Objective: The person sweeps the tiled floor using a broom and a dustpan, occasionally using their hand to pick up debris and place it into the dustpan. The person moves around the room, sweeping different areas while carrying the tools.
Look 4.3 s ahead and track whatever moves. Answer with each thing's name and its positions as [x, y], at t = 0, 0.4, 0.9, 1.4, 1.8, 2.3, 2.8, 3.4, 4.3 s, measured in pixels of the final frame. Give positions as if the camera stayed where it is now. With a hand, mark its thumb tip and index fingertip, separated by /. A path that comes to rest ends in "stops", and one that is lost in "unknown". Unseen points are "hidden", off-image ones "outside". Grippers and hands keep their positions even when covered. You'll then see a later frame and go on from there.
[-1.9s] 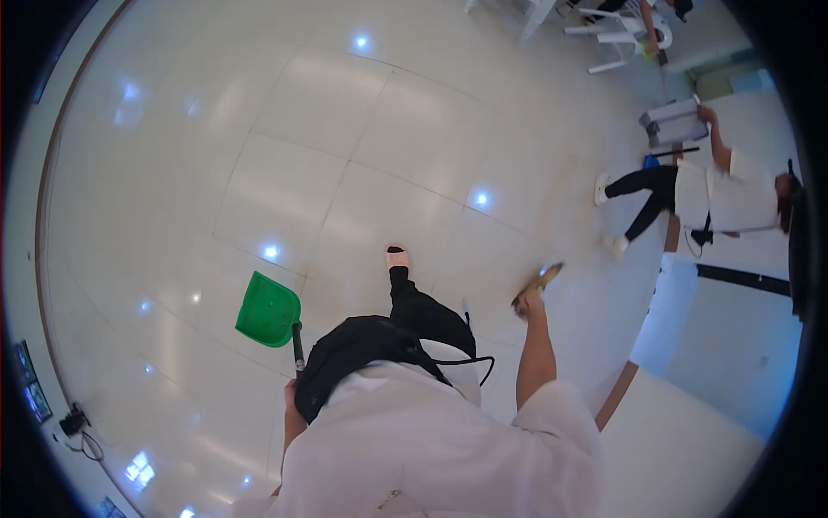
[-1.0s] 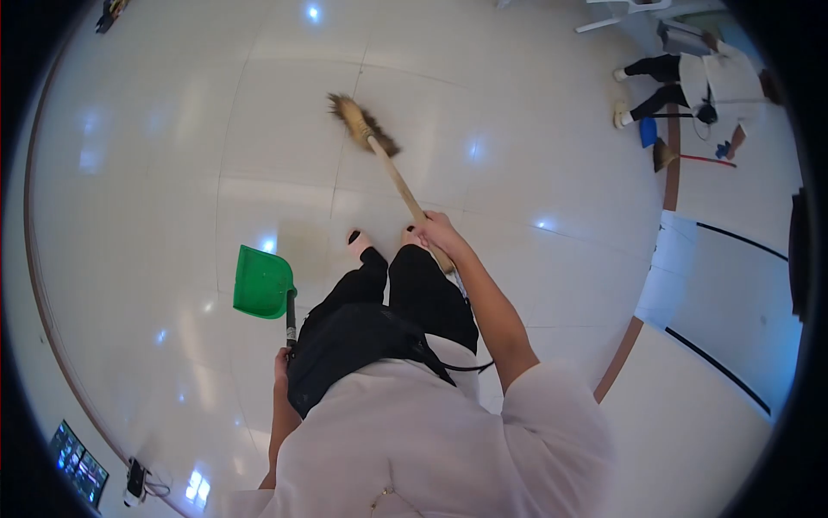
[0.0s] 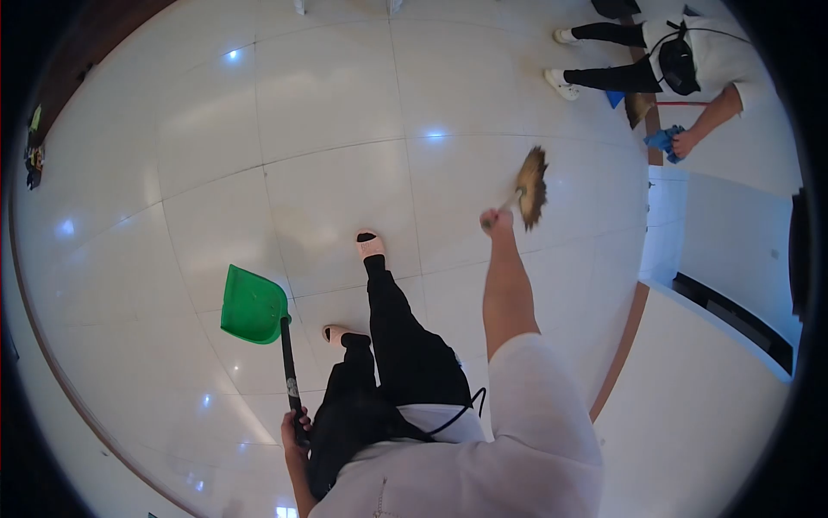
green dustpan with black handle: [255, 308] [257, 285] [236, 283] [243, 265] [262, 212] [289, 142] [307, 98] [209, 244] [226, 359]
straw broom with wooden handle: [514, 199] [488, 95] [322, 134] [437, 93] [553, 88] [516, 36] [489, 24] [360, 40] [275, 10]
left hand: [294, 407]/[300, 406] [292, 407]/[300, 408] [284, 410]/[293, 409] [289, 343]/[293, 345] [305, 290]/[317, 291] [318, 214]/[332, 219] [341, 165]/[349, 175] [321, 366]/[331, 363] [319, 385]/[326, 377]
right hand: [497, 205]/[496, 209] [482, 120]/[478, 125] [347, 187]/[342, 185] [517, 159]/[514, 157] [545, 107]/[544, 109] [506, 51]/[506, 53] [516, 63]/[515, 57] [415, 104]/[406, 96] [385, 1]/[370, 6]

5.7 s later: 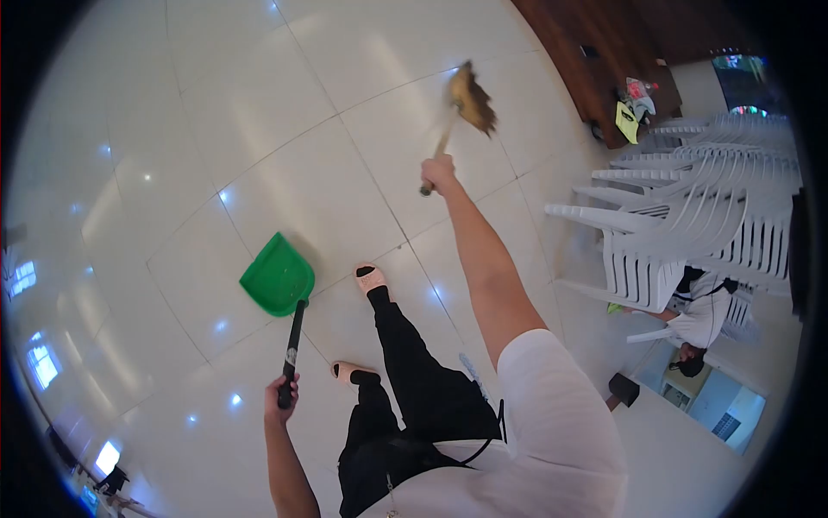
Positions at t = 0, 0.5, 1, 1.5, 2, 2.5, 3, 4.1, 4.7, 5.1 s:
green dustpan with black handle: [279, 277] [274, 240] [263, 261] [244, 295] [221, 290] [205, 227] [171, 162] outside outside outside
straw broom with wooden handle: [450, 128] [325, 196] [417, 155] [343, 183] [252, 244] [352, 10] [366, 17] outside outside outside
left hand: [283, 373]/[292, 371] [261, 302]/[268, 305] [240, 345]/[243, 341] [228, 355]/[235, 355] [204, 340]/[211, 338] [191, 313]/[198, 311] [144, 262]/[150, 257] outside outside [207, 3]/[209, 7]
right hand: [424, 161]/[430, 160] [387, 256]/[377, 235] [529, 249]/[519, 215] [378, 252]/[380, 238] [373, 308]/[374, 263] [358, 22]/[357, 21] [384, 48]/[385, 48] outside outside outside

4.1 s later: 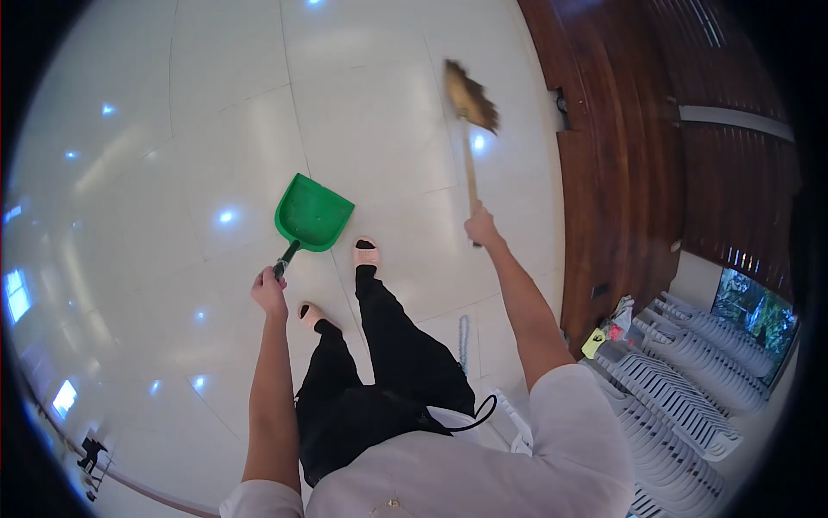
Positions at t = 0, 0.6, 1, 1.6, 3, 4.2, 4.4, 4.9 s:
green dustpan with black handle: [313, 216] [313, 220] [327, 219] [322, 227] [271, 192] [249, 234] [252, 255] [263, 335]
straw broom with wooden handle: [467, 146] [443, 250] [534, 284] [459, 205] [431, 69] [287, 173] [290, 127] [197, 198]
left hand: [269, 265]/[273, 264] [266, 261]/[270, 262] [274, 270]/[276, 266] [271, 254]/[274, 256] [251, 257]/[256, 258] [253, 287]/[258, 284] [263, 317]/[268, 315] [289, 377]/[292, 374]
right hand: [470, 219]/[475, 207] [535, 348]/[527, 322] [521, 346]/[523, 337] [463, 282]/[468, 259] [417, 83]/[419, 83] [380, 157]/[375, 136] [358, 145]/[351, 130] [236, 209]/[234, 201]

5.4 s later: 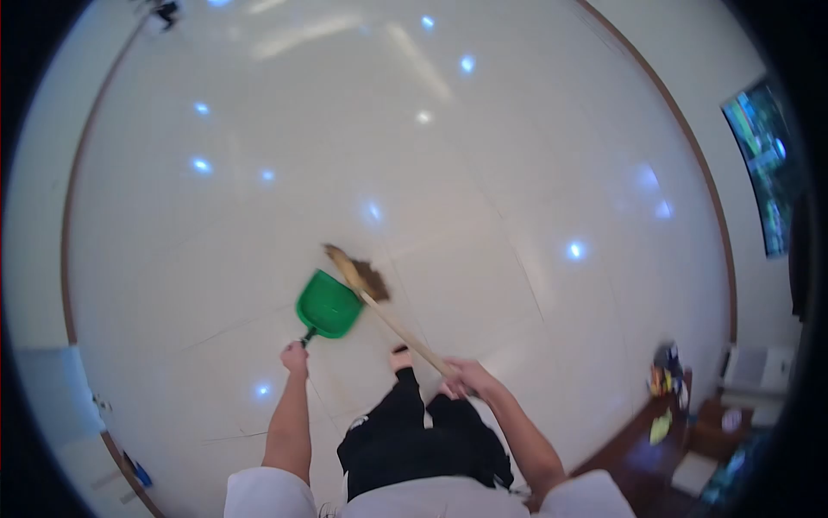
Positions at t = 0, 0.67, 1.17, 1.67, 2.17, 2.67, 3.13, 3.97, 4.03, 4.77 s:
green dustpan with black handle: [329, 307] [326, 312] [332, 291] [308, 295] [301, 289] [312, 278] [314, 261] [279, 277] [275, 281] [251, 313]
straw broom with wooden handle: [392, 325] [490, 335] [527, 289] [438, 259] [406, 275] [554, 238] [492, 157] [309, 249] [304, 241] [305, 283]
left hand: [296, 340]/[301, 343] [282, 354]/[288, 356] [282, 352]/[287, 355] [276, 339]/[280, 341] [266, 329]/[271, 331] [261, 340]/[265, 344] [262, 319]/[265, 323] [258, 319]/[261, 322] [253, 328]/[257, 330] [235, 347]/[238, 348]
right hand: [452, 377]/[440, 360] [505, 393]/[511, 377] [540, 336]/[541, 338] [461, 311]/[462, 306] [493, 318]/[487, 298] [553, 260]/[552, 260] [486, 176]/[486, 174] [367, 242]/[355, 232] [374, 228]/[361, 219] [339, 301]/[337, 289]

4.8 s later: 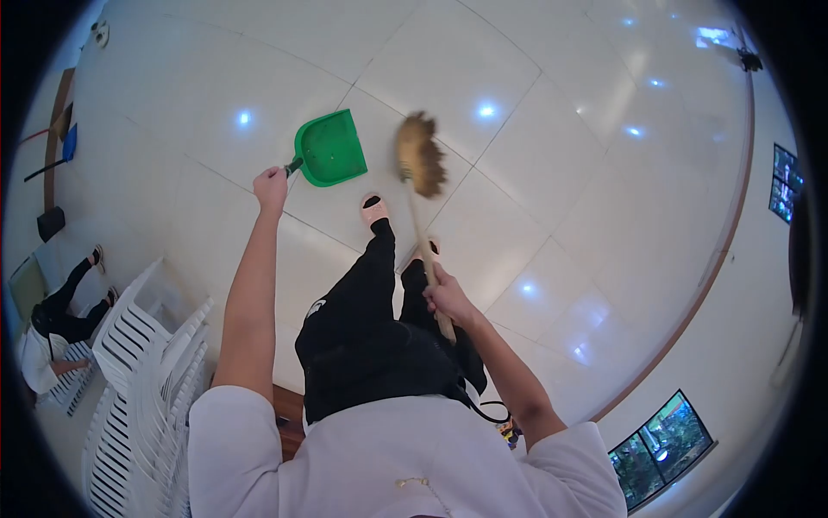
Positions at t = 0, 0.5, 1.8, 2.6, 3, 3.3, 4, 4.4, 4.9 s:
green dustpan with black handle: [329, 150] [310, 157] [291, 126] [263, 82] [252, 42] [259, 22] [249, 36] [225, 43] [233, 77]
straw broom with wooden handle: [418, 220] [508, 184] [544, 43] outside outside outside outside outside outside
left hand: [280, 167]/[281, 166] [259, 200]/[263, 197] [253, 205]/[257, 209] [217, 138]/[220, 141] [212, 119]/[216, 124] [213, 97]/[218, 97] [229, 93]/[234, 97] [221, 91]/[227, 91] [267, 139]/[268, 138]
right hand: [430, 286]/[433, 259] [542, 274]/[543, 248] [536, 59]/[542, 59] outside outside outside outside outside outside

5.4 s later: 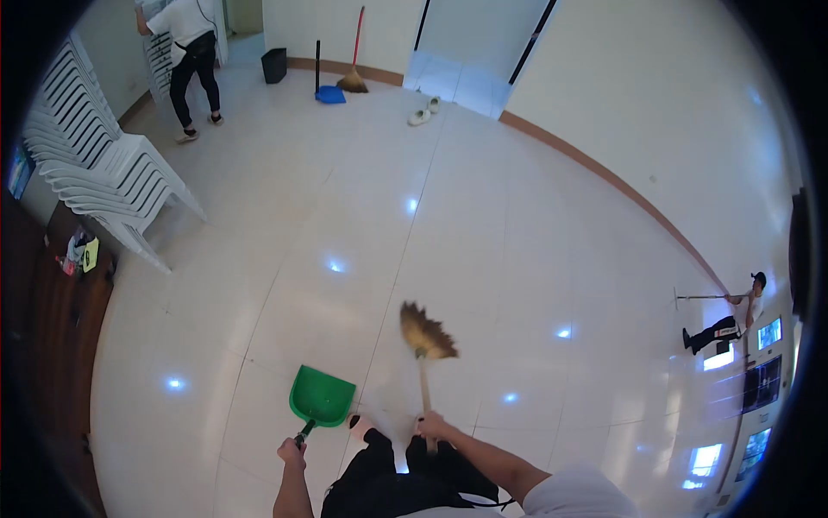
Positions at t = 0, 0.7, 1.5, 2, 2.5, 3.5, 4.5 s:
green dustpan with black handle: [321, 398] [346, 407] [330, 473] [328, 467] [324, 457] [337, 464] [319, 485]
straw broom with wooden handle: [424, 378] [461, 395] [394, 448] [429, 423] [356, 348] [412, 401] [311, 392]
left hand: [292, 435]/[293, 438] [314, 496]/[318, 494] [324, 505]/[328, 503] [325, 507]/[327, 504] [330, 502]/[332, 505] [332, 514]/[339, 511] outside
right hand: [420, 424]/[420, 422] [480, 424]/[483, 427] [442, 471]/[427, 453] [497, 440]/[486, 421] [373, 376]/[374, 374] [457, 418]/[450, 413] [355, 412]/[345, 399]

